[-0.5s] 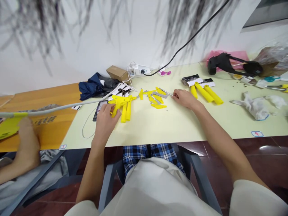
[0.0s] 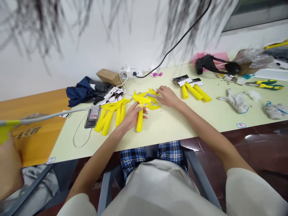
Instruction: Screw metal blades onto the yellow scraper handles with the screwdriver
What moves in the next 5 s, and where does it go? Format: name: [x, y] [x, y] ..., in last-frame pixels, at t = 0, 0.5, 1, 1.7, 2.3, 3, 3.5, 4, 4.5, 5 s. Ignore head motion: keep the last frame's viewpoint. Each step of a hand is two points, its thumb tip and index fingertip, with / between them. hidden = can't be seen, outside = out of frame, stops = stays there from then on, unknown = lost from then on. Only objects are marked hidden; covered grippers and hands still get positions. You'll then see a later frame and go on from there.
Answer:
left hand: [145, 108]/[141, 105] [139, 100]/[141, 103] [135, 97]/[139, 101] [144, 101]/[143, 102] [145, 103]/[144, 102] [145, 103]/[145, 102] [145, 103]/[145, 102] [142, 102]/[141, 100] [141, 103]/[136, 95] [145, 106]/[140, 101]
right hand: [157, 96]/[156, 94] [151, 102]/[152, 99] [149, 103]/[151, 104] [145, 96]/[151, 96] [144, 100]/[146, 100] [145, 101]/[145, 101] [145, 100]/[146, 101] [150, 94]/[149, 96] [156, 97]/[156, 96] [158, 97]/[156, 95]

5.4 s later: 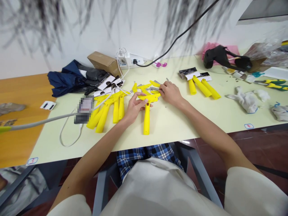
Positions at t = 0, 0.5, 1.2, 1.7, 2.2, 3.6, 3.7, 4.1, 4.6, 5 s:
metal scraper blade: hidden [154, 84] [147, 96] [146, 92] [150, 90] [148, 94] [148, 93] [149, 94] [149, 95] [147, 94]
left hand: [149, 100]/[144, 96] [148, 98]/[146, 96] [147, 96]/[144, 94] [150, 98]/[149, 98] [150, 99]/[149, 96] [149, 97]/[149, 98] stops
right hand: [160, 90]/[160, 90] [156, 83]/[158, 85] [148, 96]/[151, 95] [149, 93]/[152, 93] [152, 91]/[152, 91] [146, 97]/[151, 98] [146, 94]/[150, 98] [148, 95]/[151, 99] stops

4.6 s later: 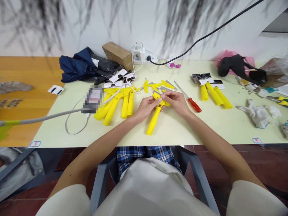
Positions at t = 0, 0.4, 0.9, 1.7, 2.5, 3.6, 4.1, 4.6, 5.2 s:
yellow scraper handle: [156, 114] [155, 113] [154, 112] [150, 110] [148, 106] [152, 109] [150, 108] stops
metal scraper blade: [162, 95] [160, 93] [160, 93] [159, 93] [155, 88] [156, 91] [154, 90] [155, 91] [153, 89]
left hand: [164, 99]/[163, 99] [162, 98]/[160, 99] [159, 98]/[158, 96] [156, 98]/[152, 87] [154, 93]/[150, 85] [155, 94]/[153, 94] [153, 93]/[152, 93] [154, 94]/[153, 93] [153, 93]/[150, 92]
right hand: [160, 97]/[162, 98] [161, 96]/[161, 100] [163, 95]/[164, 97] [163, 96]/[161, 99] [171, 89]/[169, 91] [169, 103]/[169, 101] [160, 89]/[159, 90] [160, 85]/[158, 86] [165, 88]/[164, 89]

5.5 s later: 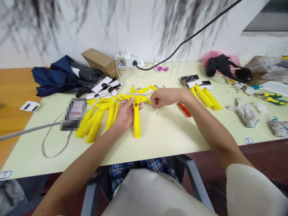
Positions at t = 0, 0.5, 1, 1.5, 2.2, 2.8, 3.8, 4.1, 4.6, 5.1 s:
yellow scraper handle: [137, 115] [137, 116] [137, 117] [138, 117] [138, 117] [141, 119] [144, 129] [144, 129] [143, 121] [142, 120]
metal scraper blade: [136, 94] [137, 97] [139, 97] [139, 96] [140, 96] [144, 99] [153, 110] [152, 110] [147, 101] [141, 100]
left hand: [136, 98]/[130, 103] [137, 98]/[135, 100] [140, 99]/[137, 101] [139, 100]/[137, 102] [139, 100]/[139, 99] [143, 102]/[143, 102] [152, 116]/[153, 116] [151, 115]/[153, 115] [147, 106]/[148, 105] [144, 103]/[144, 104]
right hand: [159, 106]/[157, 107] [169, 147]/[165, 122] [157, 121]/[155, 108] [156, 113]/[158, 113] [157, 111]/[157, 112] [154, 99]/[156, 100] [152, 111]/[154, 111] [152, 113]/[154, 113] [156, 103]/[153, 99] [148, 104]/[147, 105]

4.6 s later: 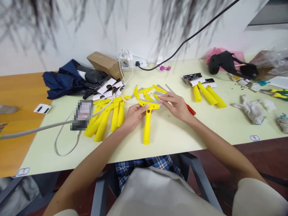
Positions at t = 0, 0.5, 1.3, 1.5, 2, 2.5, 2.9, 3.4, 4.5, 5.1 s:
yellow scraper handle: [148, 121] [147, 119] [147, 118] [147, 118] [141, 112] [143, 114] [144, 114] [146, 118] [150, 125] [150, 126]
metal scraper blade: [150, 101] [145, 100] [145, 98] [146, 99] [135, 94] [138, 95] [140, 95] [146, 99] hidden hidden
left hand: [151, 105]/[151, 104] [148, 103]/[148, 103] [147, 102]/[147, 101] [147, 102]/[147, 101] [137, 96]/[137, 97] [139, 97]/[139, 97] [141, 97]/[141, 99] [146, 101]/[147, 102] [156, 112]/[155, 110] [156, 113]/[154, 110]
right hand: [160, 102]/[156, 98] [152, 103]/[151, 105] [156, 107]/[146, 104] [158, 105]/[153, 98] [170, 119]/[169, 116] [162, 105]/[162, 106] [154, 103]/[152, 105] [155, 103]/[153, 106] [149, 109]/[150, 109] [150, 109]/[152, 109]

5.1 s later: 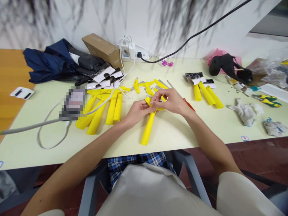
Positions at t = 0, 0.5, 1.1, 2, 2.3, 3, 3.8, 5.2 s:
yellow scraper handle: [150, 121] [150, 121] [143, 112] [144, 114] [144, 115] [144, 117] [144, 118] [144, 120]
metal scraper blade: hidden hidden hidden [157, 90] [154, 93] [155, 94] [155, 98] [153, 99]
left hand: [158, 108]/[155, 105] [157, 107]/[155, 105] [147, 97]/[146, 95] [149, 100]/[148, 98] [151, 101]/[150, 99] [152, 102]/[150, 100] [155, 105]/[153, 102] [157, 108]/[154, 104]
right hand: [152, 103]/[154, 104] [149, 102]/[152, 99] [155, 100]/[158, 103] [155, 95]/[165, 99] [153, 97]/[165, 100] [155, 96]/[167, 99] [154, 101]/[164, 103] [151, 101]/[158, 106]

